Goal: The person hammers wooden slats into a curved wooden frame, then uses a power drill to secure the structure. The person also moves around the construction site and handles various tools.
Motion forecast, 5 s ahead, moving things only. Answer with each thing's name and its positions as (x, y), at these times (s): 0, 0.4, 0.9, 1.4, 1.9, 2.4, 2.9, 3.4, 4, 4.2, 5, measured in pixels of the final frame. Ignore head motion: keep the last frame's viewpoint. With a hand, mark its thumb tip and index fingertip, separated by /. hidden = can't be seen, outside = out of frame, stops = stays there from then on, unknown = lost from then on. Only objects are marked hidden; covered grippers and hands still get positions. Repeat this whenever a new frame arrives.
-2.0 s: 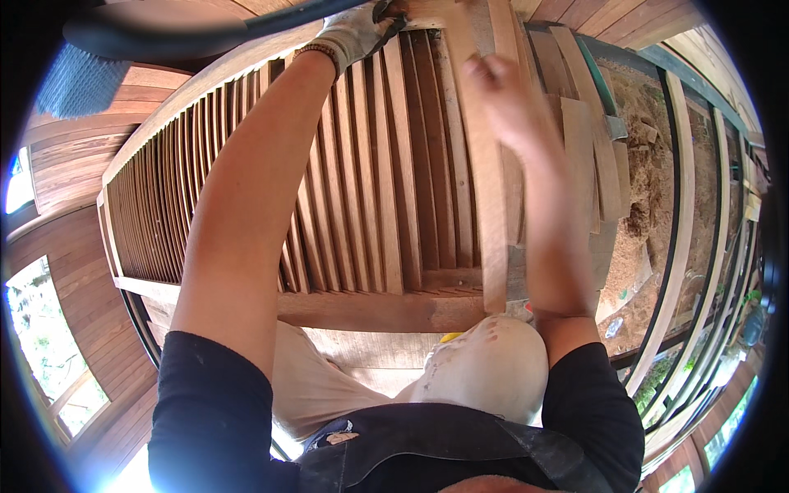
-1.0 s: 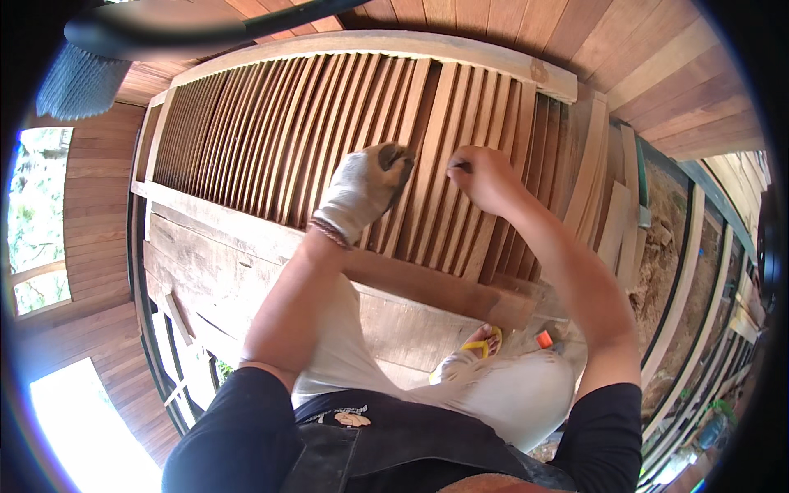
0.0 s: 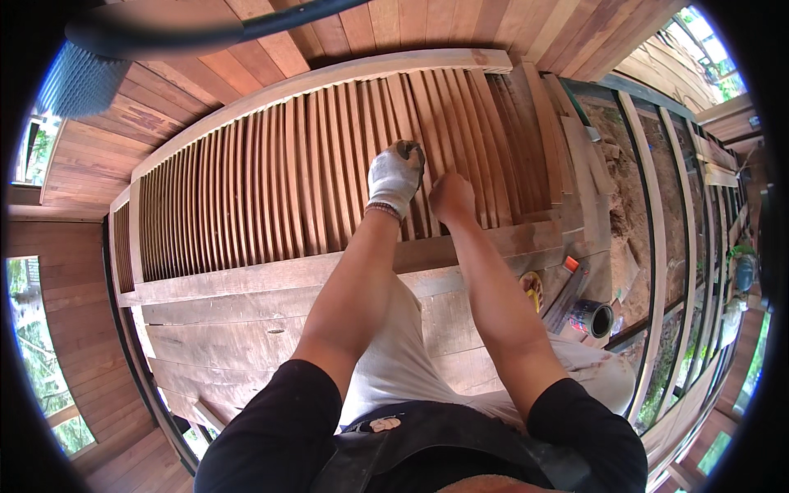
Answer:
left hand: (414, 149)/(408, 148) (375, 91)/(368, 83) (385, 70)/(366, 48) (387, 79)/(367, 50) (384, 79)/(369, 51) (384, 79)/(368, 51) (381, 78)/(367, 50) (381, 78)/(366, 50) (383, 79)/(369, 51) (384, 79)/(369, 51) (374, 80)/(360, 55)
right hand: (441, 186)/(438, 190) (434, 189)/(433, 187) (434, 194)/(434, 191) (437, 195)/(435, 194) (434, 195)/(434, 191) (432, 185)/(432, 170) (429, 187)/(428, 171) (425, 185)/(429, 171) stops

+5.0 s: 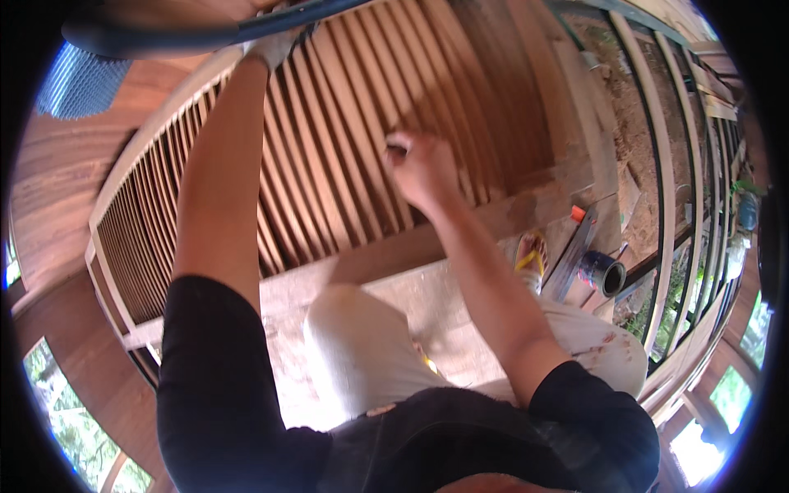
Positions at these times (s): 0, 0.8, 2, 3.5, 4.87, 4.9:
thin wooden slat: (549, 74) (549, 74) (549, 74) (544, 22) hidden hidden
left hand: (305, 35)/(282, 10) (309, 39)/(286, 10) (309, 39)/(288, 9) (344, 116)/(318, 87) (519, 228)/(529, 193) (520, 227)/(529, 192)
right hand: (388, 151)/(391, 138) (393, 156)/(396, 144) (399, 167)/(401, 151) (552, 104)/(564, 87) (587, 128)/(601, 99) (588, 127)/(602, 95)

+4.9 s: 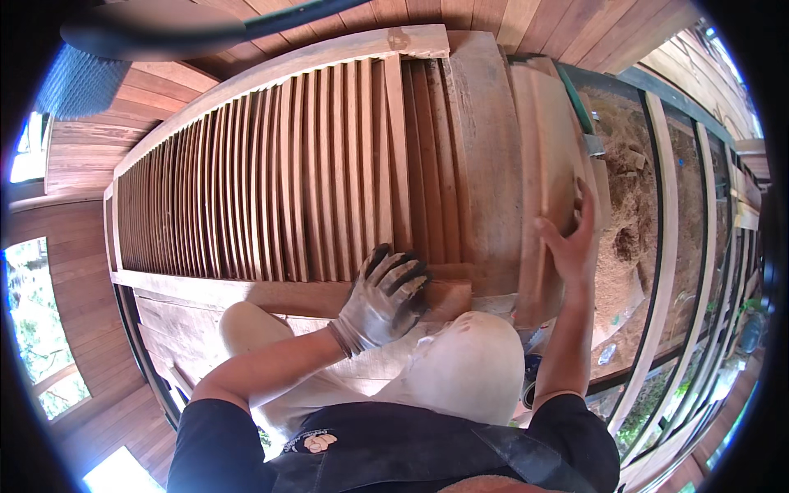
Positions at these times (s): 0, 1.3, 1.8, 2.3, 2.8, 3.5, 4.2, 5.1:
wide wooden rail with dowels: (549, 185) (448, 177) (446, 177) (445, 175) (443, 197) (427, 196) (440, 177) (444, 176)
left hand: (415, 308)/(426, 278) (423, 302)/(420, 259) (420, 298)/(420, 259) (420, 300)/(420, 266) (422, 305)/(419, 262) (407, 301)/(399, 264) (415, 304)/(415, 263) (409, 299)/(409, 258)
right hand: (538, 219)/(576, 183) (457, 163)/(477, 139) (458, 163)/(475, 139) (458, 163)/(473, 138) (454, 160)/(467, 138) (442, 161)/(456, 139) (461, 167)/(468, 141) (468, 166)/(475, 141)

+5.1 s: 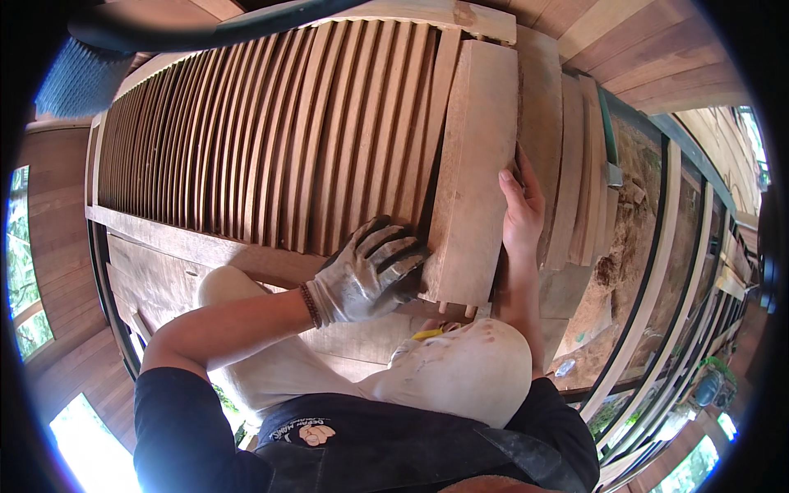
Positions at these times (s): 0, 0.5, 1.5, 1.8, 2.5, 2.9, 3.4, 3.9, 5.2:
wide wooden rail with dowels: (475, 173) (468, 172) (473, 172) (463, 188) (486, 169) (494, 171) (501, 176) (600, 207) (640, 281)
left hand: (410, 294)/(425, 253) (414, 291)/(423, 257) (398, 296)/(411, 276) (386, 281)/(405, 260) (392, 283)/(405, 267) (389, 281)/(403, 268) (383, 282)/(399, 264) (390, 276)/(410, 257) (404, 466)/(423, 435)
right hand: (504, 170)/(513, 146) (510, 172)/(516, 147) (507, 171)/(513, 147) (509, 163)/(515, 142) (501, 172)/(509, 146) (497, 169)/(504, 146) (480, 189)/(498, 155) (604, 213)/(610, 191) outside

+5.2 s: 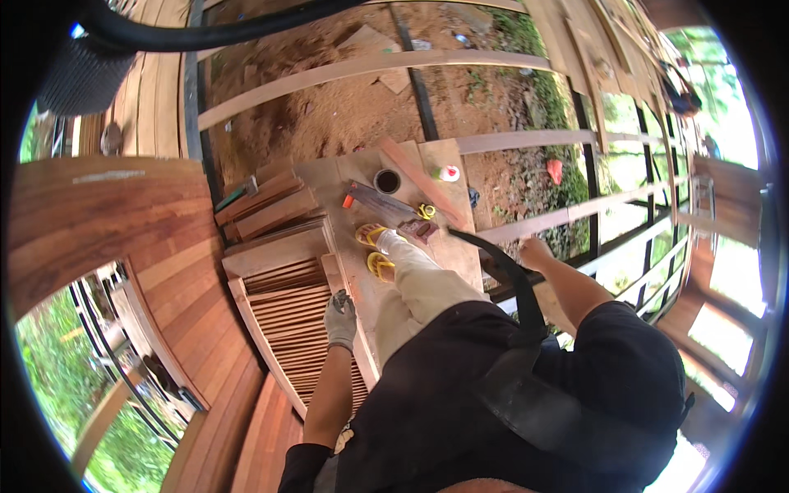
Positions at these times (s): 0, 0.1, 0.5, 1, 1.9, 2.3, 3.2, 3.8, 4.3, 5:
left hand: (346, 300)/(343, 293) (348, 307)/(345, 299) (314, 312)/(307, 312) (409, 188)/(409, 192) (479, 168)/(467, 169) (484, 95)/(473, 95) (506, 57)/(496, 60) outside outside outside
right hand: (519, 254)/(525, 254) (503, 270)/(508, 273) (499, 318)/(500, 313) (534, 329)/(530, 333) (532, 317)/(530, 320) (569, 237)/(565, 237) (627, 107)/(624, 109) (613, 73)/(611, 75) (632, 34)/(631, 35) (616, 10)/(613, 12)

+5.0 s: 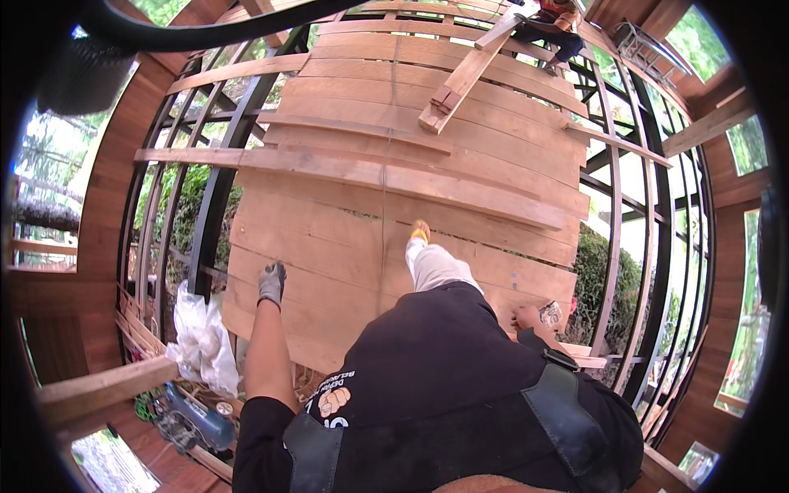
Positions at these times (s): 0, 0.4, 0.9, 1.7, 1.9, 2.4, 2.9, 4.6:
left hand: (277, 262)/(281, 264) (328, 217)/(328, 223) (324, 156)/(322, 160) (339, 47)/(340, 51) (364, 35)/(363, 40) (393, 7)/(393, 11) (397, 1)/(396, 2) outside
right hand: (510, 310)/(509, 312) (520, 193)/(519, 196) (484, 85)/(482, 88) (472, 93)/(472, 98) (482, 66)/(482, 70) (507, 32)/(506, 35) (503, 1)/(502, 3) outside

